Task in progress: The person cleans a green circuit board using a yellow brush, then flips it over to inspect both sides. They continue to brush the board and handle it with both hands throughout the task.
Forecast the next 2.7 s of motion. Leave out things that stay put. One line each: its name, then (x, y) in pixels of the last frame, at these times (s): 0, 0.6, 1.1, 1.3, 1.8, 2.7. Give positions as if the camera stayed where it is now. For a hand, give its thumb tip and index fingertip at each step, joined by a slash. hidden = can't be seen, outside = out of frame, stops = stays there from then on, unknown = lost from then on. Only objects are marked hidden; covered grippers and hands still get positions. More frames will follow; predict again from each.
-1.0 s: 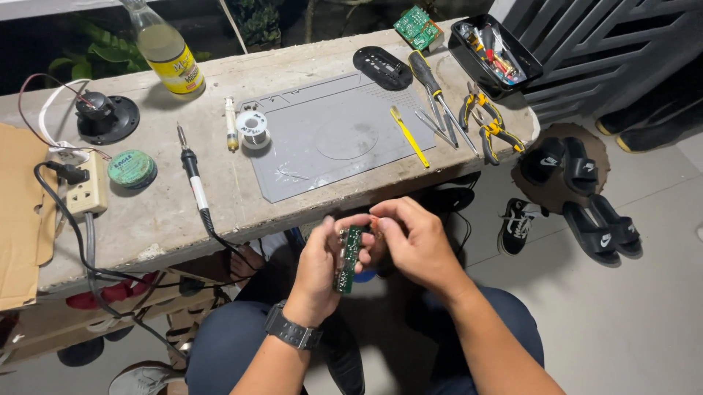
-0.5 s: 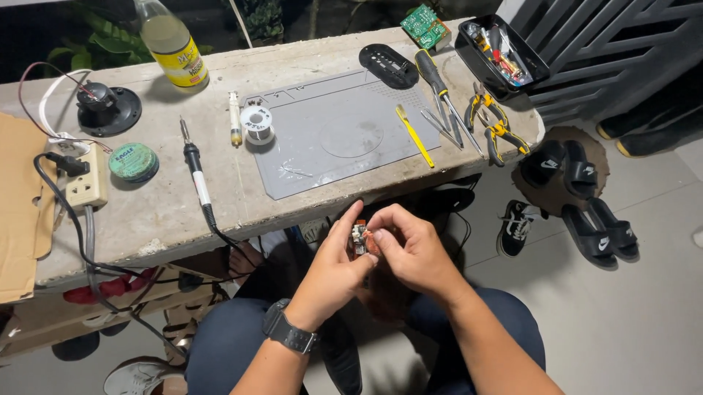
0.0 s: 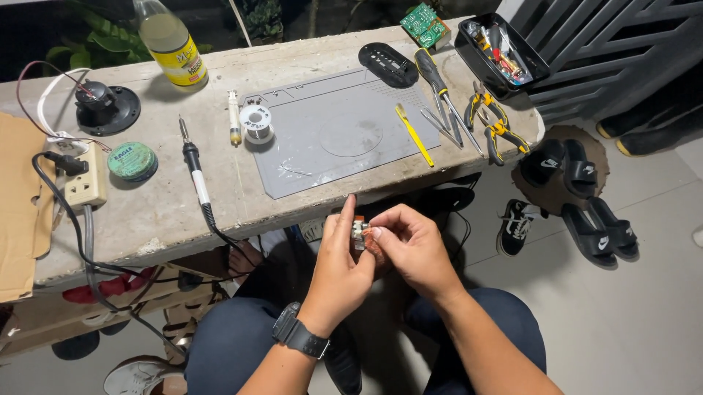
left hand: (368, 252)/(350, 197) (360, 250)/(340, 194) (357, 261)/(347, 198) stops
right hand: (373, 232)/(367, 225) (366, 235)/(363, 225) (366, 241)/(365, 235) (367, 241)/(367, 237) (368, 246)/(367, 244) (374, 242)/(372, 240)

